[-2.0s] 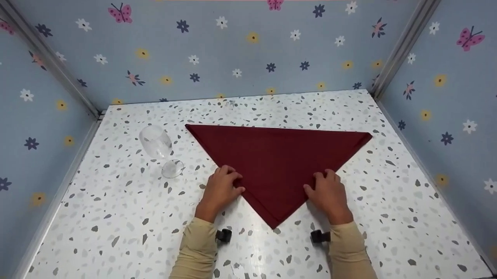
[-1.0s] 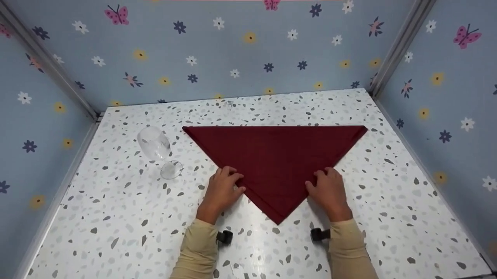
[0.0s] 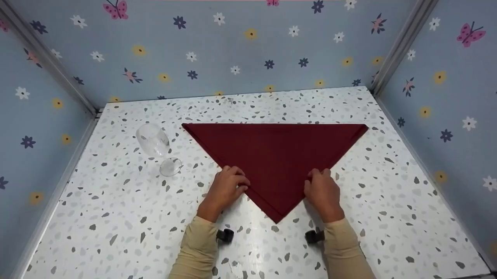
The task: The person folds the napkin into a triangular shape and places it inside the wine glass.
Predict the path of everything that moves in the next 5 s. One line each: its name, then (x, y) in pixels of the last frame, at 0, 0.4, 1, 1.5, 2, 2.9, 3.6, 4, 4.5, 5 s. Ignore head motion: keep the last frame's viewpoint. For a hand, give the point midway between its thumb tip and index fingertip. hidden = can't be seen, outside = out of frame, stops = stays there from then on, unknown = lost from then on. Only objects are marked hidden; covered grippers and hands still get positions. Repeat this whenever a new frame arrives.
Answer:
dark red cloth napkin: (275, 159) (275, 159) (275, 160) (275, 160) (277, 159) (276, 160) (275, 157) (275, 152) (276, 144) (276, 143)
left hand: (243, 182) (242, 181) (241, 176) (241, 180) (239, 180) (238, 176) (239, 175) (241, 169) (242, 162) (245, 161)
right hand: (302, 175) (302, 175) (300, 179) (302, 180) (303, 175) (296, 174) (294, 163) (294, 155) (294, 147) (295, 146)

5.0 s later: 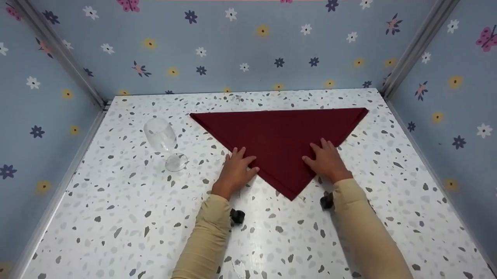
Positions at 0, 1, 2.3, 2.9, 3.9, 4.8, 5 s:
left hand: (251, 159) (260, 175) (264, 184) (264, 184) (265, 182) (275, 187) (276, 187)
right hand: (302, 147) (293, 170) (289, 187) (288, 192) (289, 194) (283, 185) (282, 186)

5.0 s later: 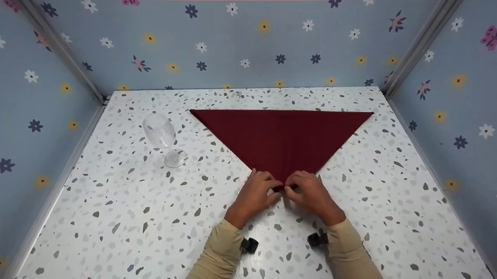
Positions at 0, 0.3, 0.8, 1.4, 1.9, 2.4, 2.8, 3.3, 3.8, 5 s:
left hand: (275, 185) (276, 185) (275, 184) (272, 183) (269, 181) (267, 177) (265, 175) (263, 177) (262, 178) (261, 182)
right hand: (281, 184) (280, 184) (278, 184) (283, 184) (287, 181) (288, 178) (294, 181) (292, 178) (298, 178) (297, 184)

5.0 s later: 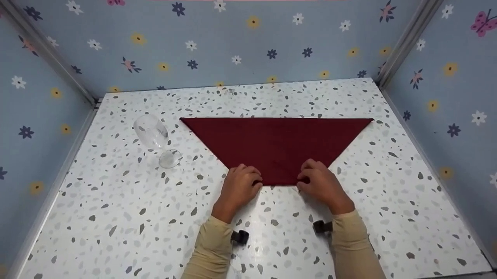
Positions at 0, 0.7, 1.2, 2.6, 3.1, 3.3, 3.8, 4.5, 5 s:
right hand: (293, 179) (292, 177) (294, 172) (297, 170) (299, 172) (296, 174) (296, 175) (299, 169) (301, 168)

